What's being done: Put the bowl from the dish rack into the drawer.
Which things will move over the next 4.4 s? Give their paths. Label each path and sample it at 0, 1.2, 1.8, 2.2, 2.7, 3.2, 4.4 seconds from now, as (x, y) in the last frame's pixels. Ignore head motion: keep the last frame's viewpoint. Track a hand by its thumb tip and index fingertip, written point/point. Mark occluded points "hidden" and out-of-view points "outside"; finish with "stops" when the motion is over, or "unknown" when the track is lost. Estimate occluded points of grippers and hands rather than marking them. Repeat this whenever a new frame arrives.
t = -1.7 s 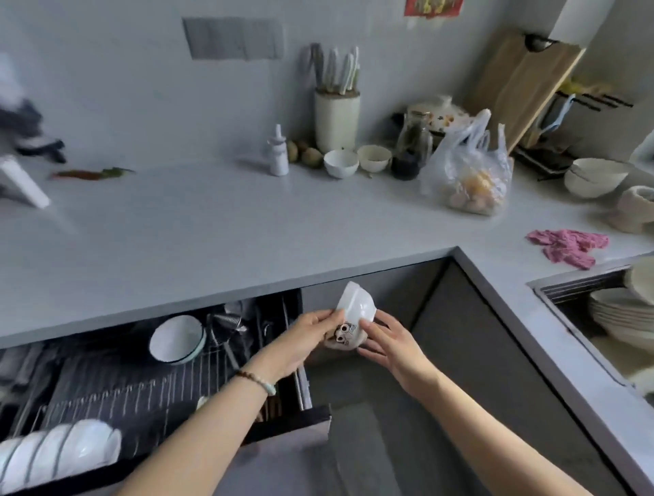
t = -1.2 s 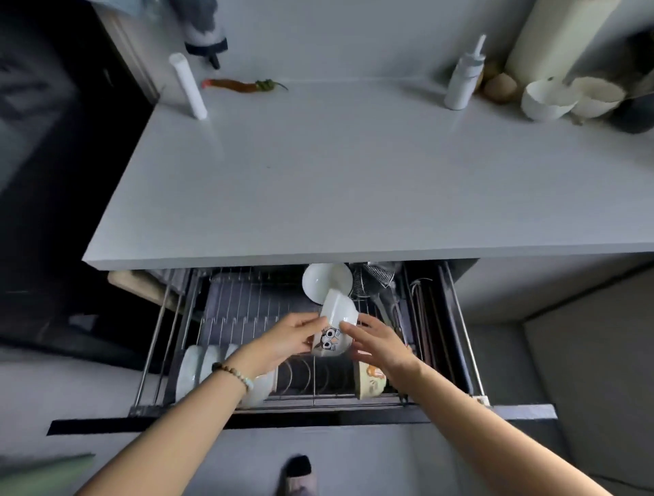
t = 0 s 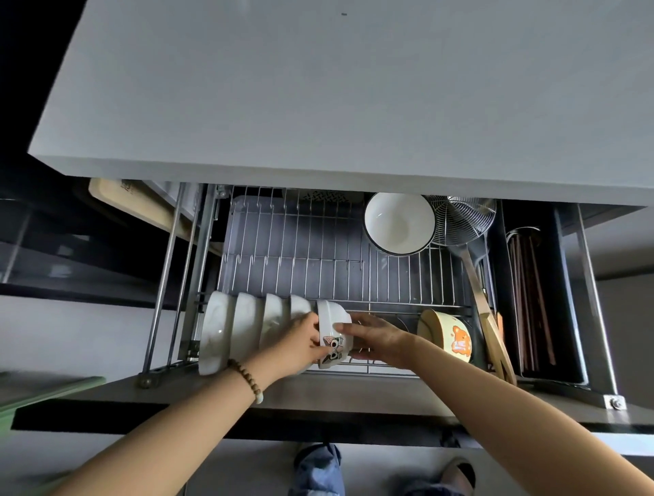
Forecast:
left hand: (335, 346)/(322, 324) (331, 346)/(327, 300) outside outside outside outside outside
right hand: (335, 328)/(334, 325) (336, 336)/(336, 327) outside outside outside outside outside

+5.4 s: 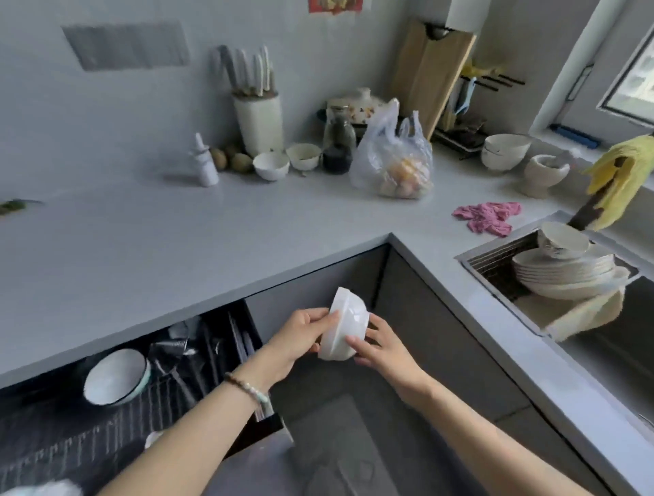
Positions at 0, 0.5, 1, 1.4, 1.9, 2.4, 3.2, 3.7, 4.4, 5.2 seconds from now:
small white bowl: (344, 324) (46, 423) (22, 486) (46, 490) (42, 493) outside outside outside hidden hidden
left hand: (341, 311)/(350, 315) (57, 416)/(76, 403) (25, 488)/(47, 477) (48, 491)/(59, 491) (49, 493)/outside outside outside/(70, 469) outside/(77, 465) (198, 354)/(209, 330) (542, 260)/(538, 237)
right hand: (343, 339)/(353, 316) (53, 436)/(90, 408) (23, 495)/(70, 468) outside/(92, 473) outside/(95, 475) outside/(85, 486) outside/(92, 487) outside/(94, 488) (265, 346)/(270, 324) (592, 289)/(612, 270)

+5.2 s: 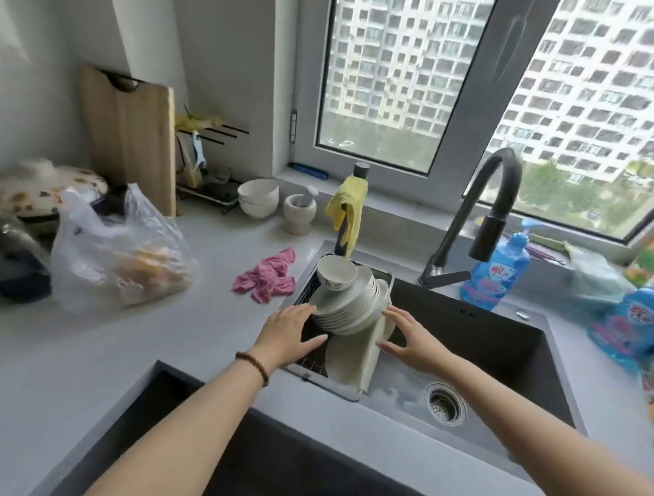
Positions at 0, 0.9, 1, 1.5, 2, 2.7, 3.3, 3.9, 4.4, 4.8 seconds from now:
small white bowl with cartoon face: (336, 272) (337, 269) (337, 270) (323, 266) (253, 402) hidden hidden hidden hidden hidden
left hand: (327, 333)/(315, 303) (336, 283)/(334, 290) (334, 285)/(335, 291) (322, 280)/(327, 279) (240, 403)/(262, 408) unknown
right hand: (374, 343)/(379, 310) (350, 309)/(350, 292) (349, 309)/(350, 293) (328, 291)/(342, 266) (241, 430)/(258, 360) unknown

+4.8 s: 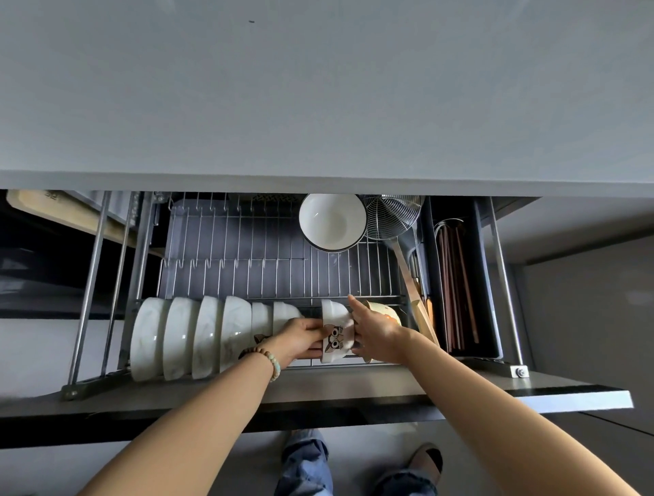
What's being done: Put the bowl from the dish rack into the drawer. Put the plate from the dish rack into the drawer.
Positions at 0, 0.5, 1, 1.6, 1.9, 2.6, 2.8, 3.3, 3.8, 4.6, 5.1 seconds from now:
white plate: outside outside outside outside outside outside outside outside outside outside (470, 360)
left hand: (329, 331)/(334, 327) (327, 325)/(323, 320) (543, 278)/(521, 247) outside outside outside outside outside outside outside (477, 338)/(485, 324)
right hand: (344, 297)/(337, 321) (337, 324)/(341, 315) (598, 319)/(588, 282) outside outside outside outside outside outside outside (482, 384)/(481, 297)

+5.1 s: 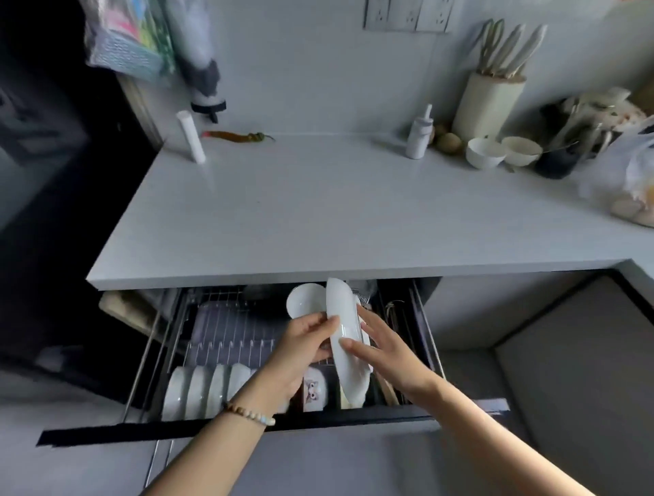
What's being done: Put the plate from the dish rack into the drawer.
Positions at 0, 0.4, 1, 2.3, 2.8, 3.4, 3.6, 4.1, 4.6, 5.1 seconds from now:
white plate: (347, 340) (239, 326) (200, 321) (193, 316) (196, 313) stops
left hand: (338, 319)/(347, 318) (227, 318)/(231, 315) (187, 309)/(194, 311) (185, 313)/(192, 309) (187, 309)/(194, 305) (187, 309)/(192, 304) (176, 313)/(177, 302) (357, 330)/(360, 282) outside outside
right hand: (347, 345)/(351, 311) (231, 332)/(244, 305) (195, 338)/(205, 303) (180, 345)/(202, 302) (179, 339)/(200, 299) (189, 335)/(212, 300) (215, 328)/(237, 300) (439, 366)/(477, 322) outside outside

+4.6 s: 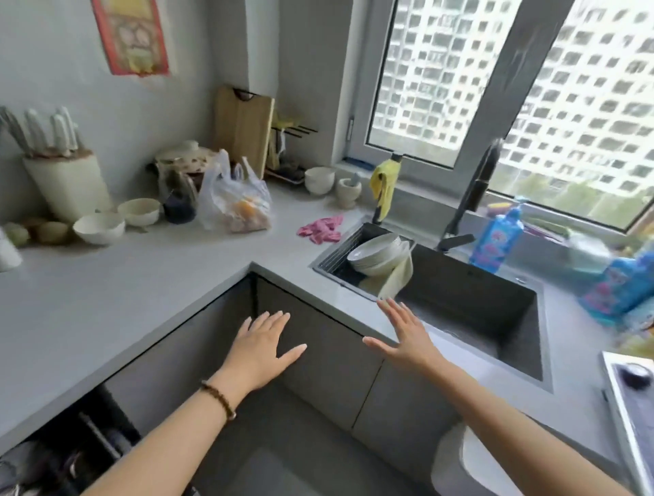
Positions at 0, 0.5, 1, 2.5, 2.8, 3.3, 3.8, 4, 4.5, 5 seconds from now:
white plate: (372, 248) (372, 248) (375, 246) (357, 240) (292, 291) outside outside outside outside outside
left hand: (308, 341)/(288, 305) (368, 263)/(357, 251) (385, 251)/(387, 253) (358, 223)/(363, 223) (292, 278)/(299, 273) outside outside outside outside outside
right hand: (360, 336)/(376, 296) (397, 277)/(407, 258) (387, 263)/(394, 246) (353, 240)/(369, 225) (288, 305)/(301, 265) outside outside outside outside outside

